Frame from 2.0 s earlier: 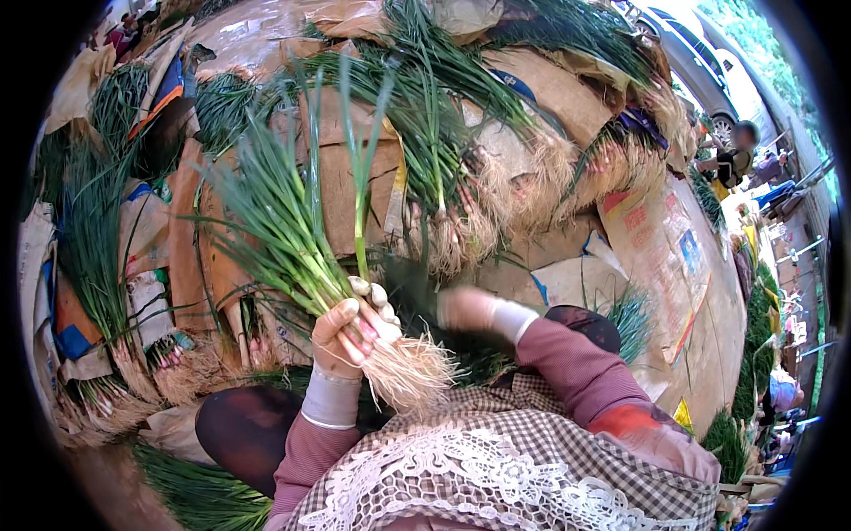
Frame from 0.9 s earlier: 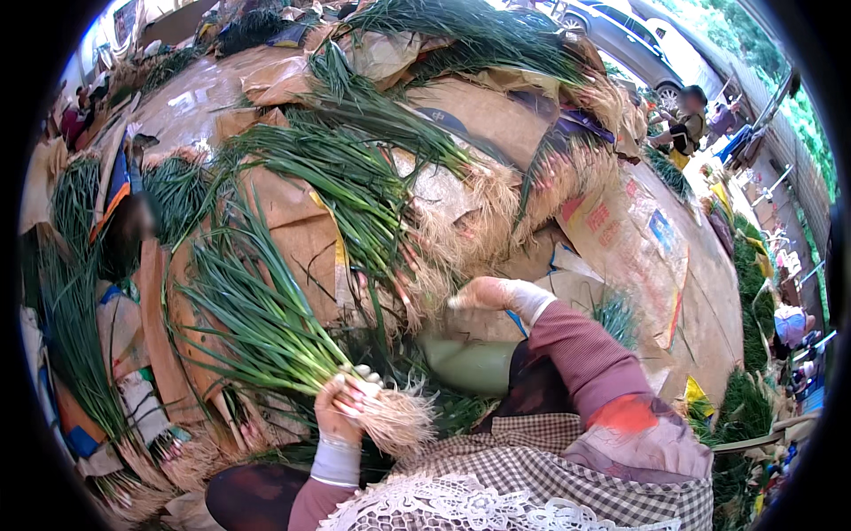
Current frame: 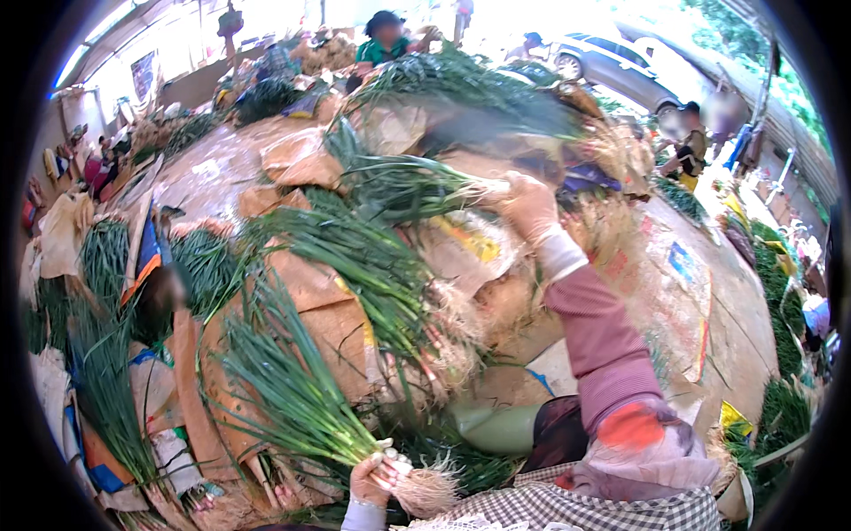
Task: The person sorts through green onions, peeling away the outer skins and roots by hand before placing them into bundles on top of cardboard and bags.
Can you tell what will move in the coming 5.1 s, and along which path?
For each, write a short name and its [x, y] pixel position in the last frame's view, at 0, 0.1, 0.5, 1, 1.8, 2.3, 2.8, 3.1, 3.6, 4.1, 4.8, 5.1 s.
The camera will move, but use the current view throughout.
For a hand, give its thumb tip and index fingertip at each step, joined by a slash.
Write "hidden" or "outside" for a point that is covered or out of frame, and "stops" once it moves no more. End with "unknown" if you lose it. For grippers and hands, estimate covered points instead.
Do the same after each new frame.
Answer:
bunch of peeled green onions: [319, 412] [303, 422] [284, 434] [298, 438] [316, 427] [332, 423] [342, 426] [335, 432] [324, 422] [305, 424] [340, 418] [329, 413]
handful of unpeeled green onions: [425, 189] [398, 186] [385, 299] stops
single green onion: hidden hidden hidden hidden hidden hidden hidden hidden hidden hidden [381, 360] [363, 372]
left hand: [370, 460]/[384, 444] [363, 459]/[377, 444] [341, 471]/[355, 454] [343, 466]/[358, 449] [359, 455]/[381, 429] [381, 449]/[401, 433] [389, 454]/[408, 438] [377, 465]/[393, 445] [366, 463]/[394, 433] [351, 459]/[367, 441] [393, 449]/[409, 443] [370, 456]/[387, 442]
right hand: [486, 195]/[499, 190] [486, 206]/[493, 200] [469, 417]/[463, 402] [412, 411]/[418, 402] [395, 358]/[409, 345] [425, 427]/[418, 453] [402, 397]/[400, 400] [398, 406]/[400, 405] [416, 320]/[425, 313] [411, 343]/[422, 334] [397, 405]/[403, 402] [418, 384]/[423, 383]

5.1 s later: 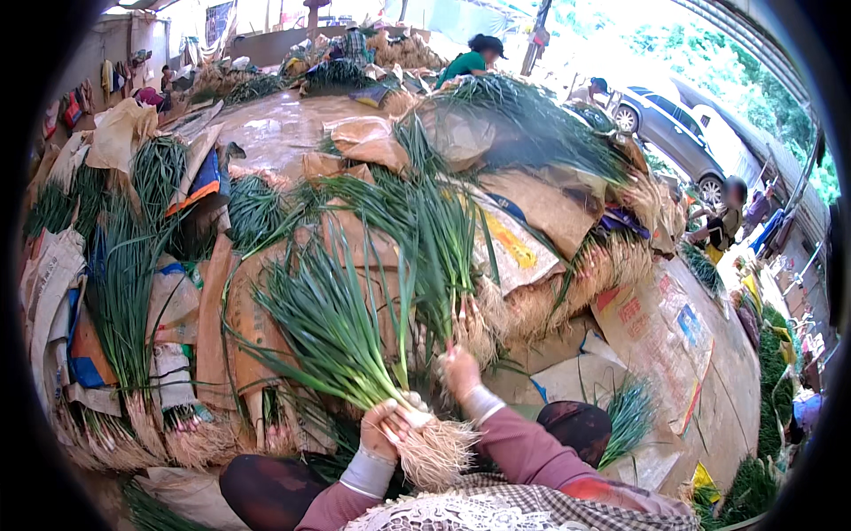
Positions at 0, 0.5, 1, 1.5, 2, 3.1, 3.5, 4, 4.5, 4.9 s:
bunch of peeled green onions: [359, 356] [347, 367] [354, 370] [351, 361] [356, 360] [349, 358] [341, 361] [349, 367] [352, 359] [354, 351]
single green onion: hidden [418, 312] [406, 329] [378, 334] hidden hidden hidden hidden hidden hidden
left hand: [386, 404]/[404, 395] [374, 409]/[400, 396] [396, 410]/[412, 401] [370, 398]/[395, 388] [383, 399]/[406, 385] [366, 397]/[388, 378] [371, 400]/[401, 390] [387, 405]/[403, 402] [383, 399]/[413, 388] [366, 396]/[382, 390]
right hand: [435, 360]/[439, 362] [426, 395]/[431, 393] [419, 363]/[413, 366] [438, 320]/[446, 319] [428, 407]/[425, 406] [435, 375]/[438, 372] [450, 312]/[461, 312] [409, 374]/[407, 383] [433, 395]/[434, 385] [418, 339]/[420, 319]

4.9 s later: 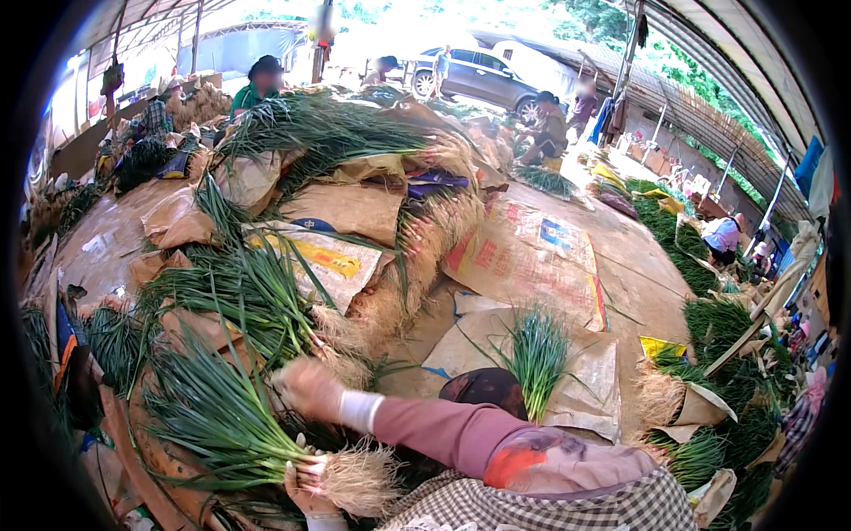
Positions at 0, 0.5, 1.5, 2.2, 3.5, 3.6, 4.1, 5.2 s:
bunch of peeled green onions: [246, 435] [222, 431] [264, 444] [252, 429] [251, 434] [248, 438] [251, 438] [236, 449]
left hand: [283, 469]/[291, 456] [264, 466]/[275, 446] [305, 471]/[322, 461] [303, 469]/[314, 466] [303, 475]/[315, 475] [300, 475]/[311, 472] [302, 474]/[313, 447] [280, 486]/[292, 456]
right hand: [287, 397]/[278, 377] [303, 339]/[308, 341] [297, 408]/[293, 418] [318, 407]/[320, 412] [314, 448]/[315, 453] [322, 447]/[330, 453] [361, 451]/[364, 438] [309, 343]/[321, 337]

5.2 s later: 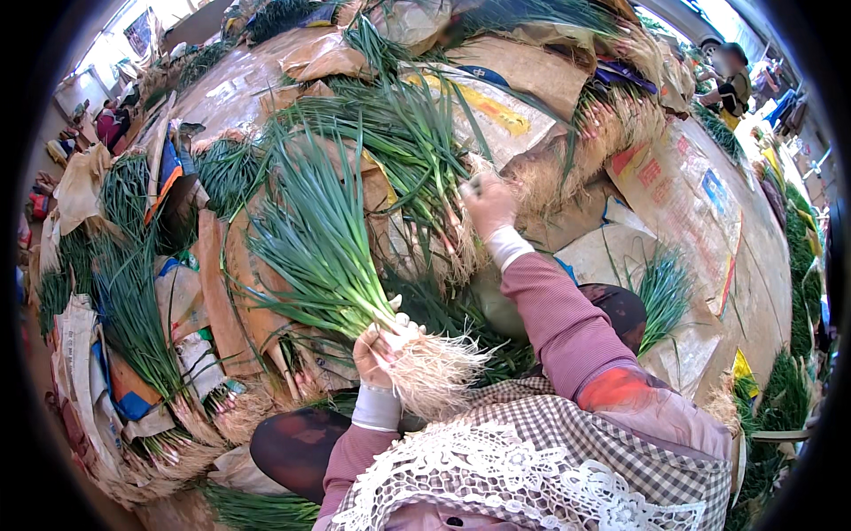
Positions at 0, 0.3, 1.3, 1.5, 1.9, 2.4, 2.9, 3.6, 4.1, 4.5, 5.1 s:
bunch of peeled green onions: [339, 279] [341, 273] [358, 278] [362, 280] [351, 276] [339, 280] [356, 268] [358, 278] [341, 271] [356, 271] [342, 278]
left hand: [370, 330]/[397, 301] [374, 325]/[392, 297] [374, 322]/[404, 297] [383, 326]/[412, 305] [373, 331]/[397, 313] [357, 338]/[385, 301] [372, 329]/[389, 323] [381, 326]/[393, 326] [358, 323]/[374, 323] [388, 323]/[404, 313] [386, 322]/[404, 303]
right hand: [462, 189]/[476, 188] [472, 195]/[477, 189] [451, 317]/[458, 302] [422, 254]/[408, 268] [415, 309]/[420, 302] [460, 207]/[470, 208] [439, 313]/[441, 306] [399, 279]/[403, 285] [469, 332]/[474, 326] [428, 301]/[423, 263] [420, 394]/[396, 333]

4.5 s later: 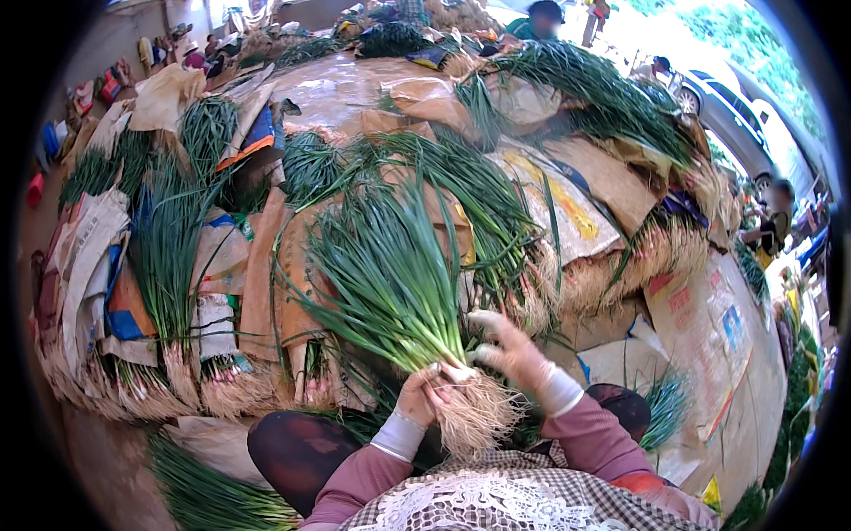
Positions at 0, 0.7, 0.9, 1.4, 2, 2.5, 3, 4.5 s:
bunch of peeled green onions: [406, 312] [404, 314] [408, 298] [247, 506] outside outside stops
left hand: [424, 368]/[440, 363] [429, 366]/[449, 355] [425, 359]/[441, 354] outside outside outside outside [104, 403]/[104, 394]
right hand: [472, 359]/[475, 325] [449, 436]/[450, 376] [448, 446]/[448, 384] outside [308, 447]/[280, 434] [356, 394]/[342, 388] [366, 399]/[356, 392] [427, 400]/[428, 392]

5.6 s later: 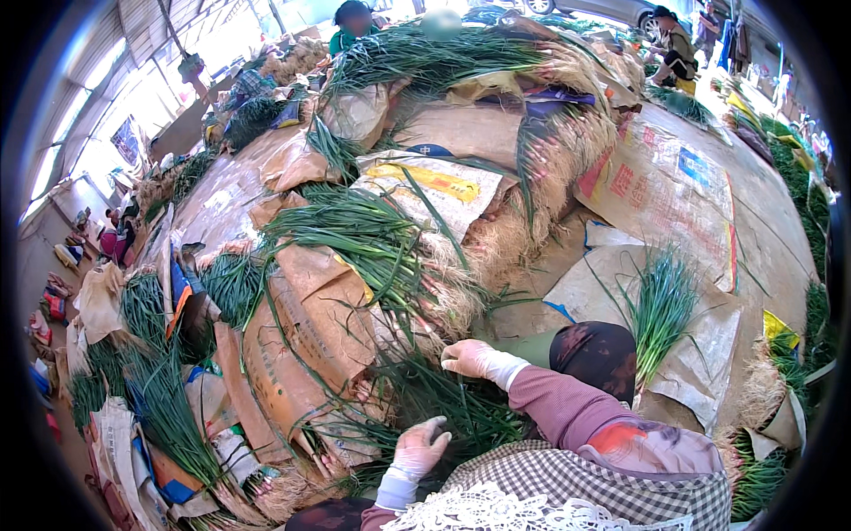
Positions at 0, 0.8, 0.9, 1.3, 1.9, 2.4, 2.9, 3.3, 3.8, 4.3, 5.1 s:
tan and blue woven sack: [459, 133] [459, 133] [459, 133] [459, 133] [457, 128] [405, 173] [413, 179] [381, 225] [372, 287] [363, 276] [356, 298]
large bundle of unpeeled green onions: hidden hidden hidden hidden hidden [482, 157] [482, 157] [445, 191] [427, 211] [431, 201] [398, 213]
left hand: [449, 438]/[443, 422] [338, 424]/[327, 402] [317, 427]/[309, 406] [377, 371]/[377, 349] [397, 322]/[400, 310] [410, 217]/[415, 219] [410, 219]/[414, 229] [388, 262]/[388, 260] [412, 327]/[396, 322] [356, 349]/[354, 351] [401, 366]/[416, 370]
right hand: [445, 367]/[446, 362] [604, 284]/[601, 273] [589, 268]/[585, 264] [510, 229]/[511, 229] [492, 150]/[497, 159] [408, 233]/[410, 233] [532, 154]/[528, 162] [481, 195]/[486, 179] [441, 224]/[436, 186] [486, 166]/[484, 138] [478, 238]/[459, 210]

